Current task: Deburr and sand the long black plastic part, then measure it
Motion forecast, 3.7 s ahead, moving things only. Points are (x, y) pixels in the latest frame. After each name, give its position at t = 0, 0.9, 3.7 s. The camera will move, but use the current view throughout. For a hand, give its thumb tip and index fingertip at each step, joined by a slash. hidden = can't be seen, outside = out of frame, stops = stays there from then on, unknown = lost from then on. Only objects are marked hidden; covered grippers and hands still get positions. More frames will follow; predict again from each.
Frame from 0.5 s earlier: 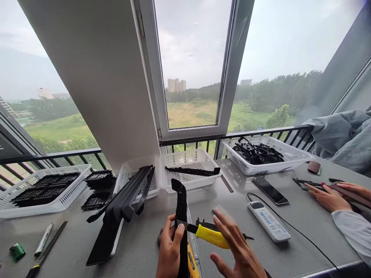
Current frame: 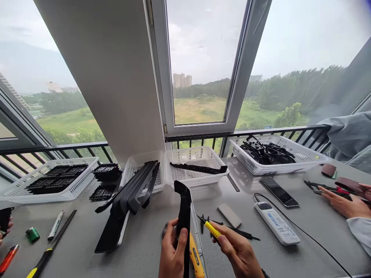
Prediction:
yellow utility knife: (212, 229) (216, 234) (224, 221)
left hand: (186, 226)/(185, 223) (192, 231)/(190, 229) unknown
right hand: (218, 237)/(207, 224) (224, 238)/(210, 228) (227, 224)/(214, 216)

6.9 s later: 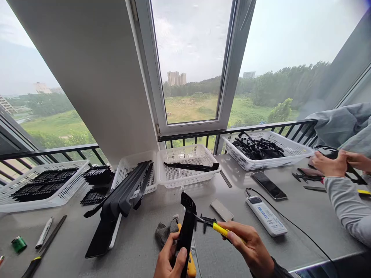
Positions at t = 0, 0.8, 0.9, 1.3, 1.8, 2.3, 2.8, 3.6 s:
long black plastic part: (185, 239) (183, 233) (184, 233) (182, 232) (182, 237) (180, 239) (172, 246) (171, 230)
yellow utility knife: (219, 229) (212, 237) (210, 225) (210, 221) (203, 240) (209, 239) outside outside
left hand: (184, 243)/(186, 238) (181, 231)/(182, 218) (177, 230)/(183, 219) (175, 228)/(180, 219) (175, 228)/(181, 219) (173, 228)/(177, 222) (163, 256)/(169, 253) (167, 209)/(168, 210)
right hand: (225, 231)/(215, 227) (217, 236)/(206, 231) (217, 229)/(205, 223) (214, 228)/(202, 220) (210, 241)/(197, 235) (214, 242)/(202, 236) outside outside

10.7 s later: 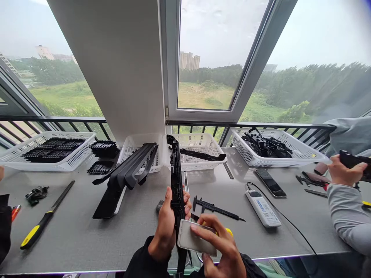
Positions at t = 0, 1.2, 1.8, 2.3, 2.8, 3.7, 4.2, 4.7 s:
long black plastic part: (178, 202) (187, 206) (183, 205) (185, 199) (177, 201) (187, 201) (190, 196) (186, 210)
gray sanding sponge: (197, 238) (197, 241) (211, 216) (199, 216) (195, 243) (193, 216) (202, 212) (211, 203)
left hand: (173, 185)/(185, 189) (181, 187)/(195, 193) (177, 191)/(192, 196) (177, 193)/(194, 199) (171, 188)/(185, 190) (176, 204)/(192, 206) (180, 205)/(198, 211) (182, 210)/(196, 211)
right hand: (209, 259)/(190, 232) (214, 252)/(196, 229) (218, 217)/(207, 211) (204, 207)/(202, 216) (198, 227)/(195, 237) (199, 224)/(194, 212) (207, 214)/(201, 208) (217, 207)/(211, 199)

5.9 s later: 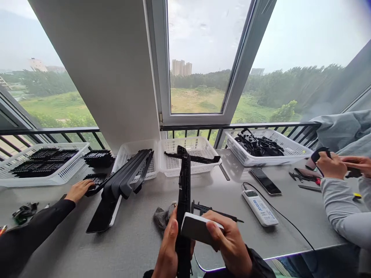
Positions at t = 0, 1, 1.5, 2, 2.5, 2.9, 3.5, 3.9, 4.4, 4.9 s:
long black plastic part: (184, 210) (195, 216) (194, 217) (192, 219) (195, 217) (194, 217) (189, 208) (194, 220) (194, 218) (191, 230)
gray sanding sponge: (201, 229) (215, 200) (212, 194) (206, 203) (213, 198) (213, 201) (202, 219) (215, 204) (217, 194) (205, 207)
left hand: (174, 216)/(184, 206) (188, 253)/(196, 217) (188, 252)/(190, 211) (184, 240)/(192, 212) (185, 234)/(192, 212) (185, 232)/(190, 212) (184, 233)/(186, 212) (192, 247)/(194, 221) (186, 207)/(196, 204) (191, 201)/(194, 202)
right hand: (208, 217)/(205, 233) (213, 194)/(221, 212) (218, 202)/(214, 193) (218, 208)/(207, 201) (218, 204)/(209, 197) (218, 205)/(211, 198) (213, 212)/(206, 206) (221, 206)/(213, 200) (224, 197)/(217, 190) (212, 219)/(208, 216)

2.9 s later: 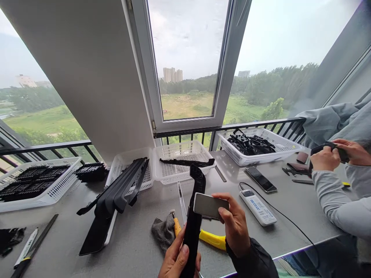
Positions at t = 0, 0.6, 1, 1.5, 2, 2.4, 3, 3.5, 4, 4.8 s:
long black plastic part: (193, 225) (187, 217) (193, 229) (191, 228) (190, 241) (189, 245) (193, 245) (190, 246) (195, 248) (199, 247)
gray sanding sponge: (210, 207) (201, 228) (213, 210) (214, 199) (202, 215) (199, 221) (211, 209) (209, 226) (208, 214) (207, 202)
left hand: (183, 243)/(190, 221) (183, 244)/(185, 221) (191, 260)/(193, 231) (182, 217)/(193, 212) (187, 210)/(192, 210) (177, 214)/(191, 216) (193, 215)/(197, 223) (187, 215)/(194, 222) (188, 216)/(197, 226) (192, 218)/(199, 222)
right hand: (216, 212)/(209, 204) (211, 219)/(204, 213) (218, 212)/(211, 206) (220, 203)/(214, 195) (210, 227)/(205, 224) (201, 230)/(199, 229) (215, 216)/(203, 208) (212, 229)/(200, 223) (207, 202)/(203, 210) (212, 201)/(207, 198)

